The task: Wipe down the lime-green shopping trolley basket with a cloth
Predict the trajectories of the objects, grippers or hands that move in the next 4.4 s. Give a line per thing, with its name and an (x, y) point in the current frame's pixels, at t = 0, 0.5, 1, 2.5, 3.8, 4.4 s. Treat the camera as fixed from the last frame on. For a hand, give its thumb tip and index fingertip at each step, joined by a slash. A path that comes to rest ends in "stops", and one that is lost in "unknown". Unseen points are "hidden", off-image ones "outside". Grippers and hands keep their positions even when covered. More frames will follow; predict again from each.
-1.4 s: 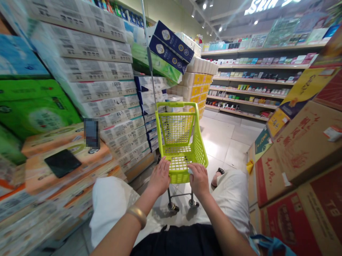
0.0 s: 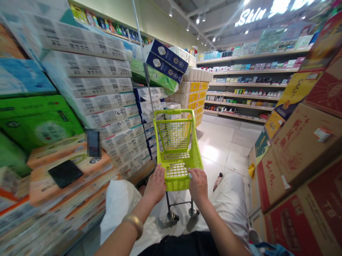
small white cloth: (190, 176) (180, 176) (173, 177) (189, 174) (179, 181) (181, 172)
left hand: (161, 182)/(165, 170) (161, 181)/(165, 168) (164, 179)/(168, 167) (164, 182)/(168, 169) (152, 180)/(158, 164) (174, 185)/(171, 177)
right hand: (194, 178)/(187, 172) (185, 177)/(177, 172) (178, 179)/(169, 173) (192, 176)/(185, 170) (183, 184)/(174, 177) (185, 174)/(174, 169)

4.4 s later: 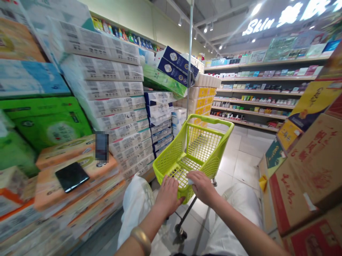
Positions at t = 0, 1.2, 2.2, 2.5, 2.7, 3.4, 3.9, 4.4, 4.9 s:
small white cloth: (191, 182) (182, 185) (184, 184) (184, 181) (182, 184) (190, 175) (191, 173) (189, 175) (189, 177)
left hand: (182, 195)/(179, 186) (176, 188)/(177, 184) (176, 190)/(177, 184) (175, 190)/(177, 184) (174, 191)/(177, 185) (173, 192)/(177, 185) stops
right hand: (195, 184)/(184, 178) (189, 185)/(177, 182) (188, 183)/(177, 179) (188, 181)/(179, 176) (187, 184)/(177, 182) (194, 176)/(185, 173) (195, 174)/(186, 171) (194, 175)/(185, 173) (193, 176)/(184, 174)

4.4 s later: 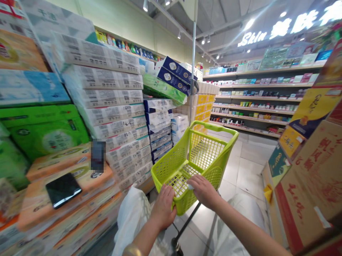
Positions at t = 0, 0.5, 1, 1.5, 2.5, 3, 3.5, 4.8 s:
lime-green shopping trolley: (192, 164) (192, 165) (192, 165) (192, 166) (192, 165) (193, 165) (196, 165) (201, 164)
small white cloth: (190, 187) (190, 189) (186, 192) (185, 195) (185, 196) (193, 189) (194, 179) (191, 180)
left hand: (172, 207)/(176, 198) (171, 208)/(176, 198) (171, 208)/(176, 197) (171, 207)/(176, 195) (172, 208)/(178, 195) (175, 210)/(182, 198) (175, 199)/(179, 185) (179, 198)/(182, 182)
right hand: (195, 187)/(186, 185) (194, 188)/(185, 186) (191, 191)/(183, 191) (190, 194)/(181, 193) (187, 195)/(181, 196) (195, 186)/(191, 187) (196, 180)/(190, 179) (193, 179)/(188, 177)

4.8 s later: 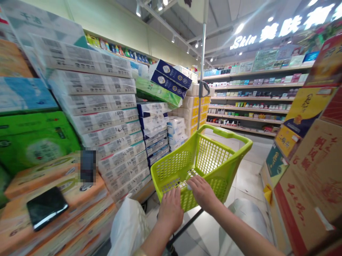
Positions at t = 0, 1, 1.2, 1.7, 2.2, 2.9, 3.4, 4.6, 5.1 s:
small white cloth: (189, 187) (186, 187) (198, 179) (196, 180) (193, 184) (182, 194) (183, 197) (191, 189) (193, 191)
left hand: (178, 208)/(180, 189) (175, 209)/(177, 190) (176, 209)/(177, 189) (176, 210)/(178, 190) (175, 211)/(177, 192) (177, 213)/(180, 195) (178, 215)/(180, 196) stops
right hand: (191, 186)/(186, 184) (191, 187)/(184, 185) (200, 180)/(194, 177) (199, 181)/(193, 179) (196, 184)/(190, 182) (187, 193)/(181, 190) (187, 194)/(180, 192) (193, 190)/(187, 188) (196, 191)/(189, 189)

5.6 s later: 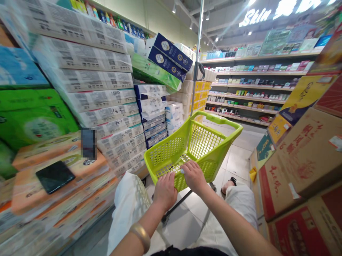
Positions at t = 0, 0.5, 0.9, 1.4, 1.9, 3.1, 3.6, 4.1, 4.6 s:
lime-green shopping trolley: (190, 152) (193, 154) (194, 158) (194, 163) stops
left hand: (171, 187)/(175, 175) (169, 187)/(173, 177) (162, 185)/(164, 181) (173, 183)/(177, 170) (173, 188)/(177, 177) (172, 189)/(176, 177) stops
right hand: (185, 170)/(180, 170) (189, 170)/(184, 168) (182, 174)/(177, 173) (176, 177)/(172, 175) (182, 174)/(179, 173) (197, 167)/(193, 163) (192, 171)/(188, 168) (191, 172)/(187, 166) (191, 175)/(185, 168)

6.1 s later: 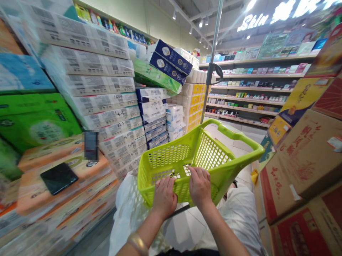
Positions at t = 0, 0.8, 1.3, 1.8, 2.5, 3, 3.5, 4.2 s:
lime-green shopping trolley: (193, 164) (193, 163) (193, 163) (195, 162) (199, 166) (200, 168) (199, 167) (198, 165)
left hand: (172, 193)/(176, 180) (173, 192)/(177, 180) (174, 191)/(178, 180) (169, 182)/(173, 175) (194, 191)/(199, 169) (193, 192)/(199, 171) (191, 191)/(199, 171) (183, 185)/(191, 170)
right hand: (192, 175)/(187, 167) (187, 176)/(182, 170) (190, 175)/(185, 169) (208, 168)/(203, 161) (221, 171)/(216, 162) (233, 172)/(227, 163) (246, 169)/(239, 161) (246, 174)/(238, 169)

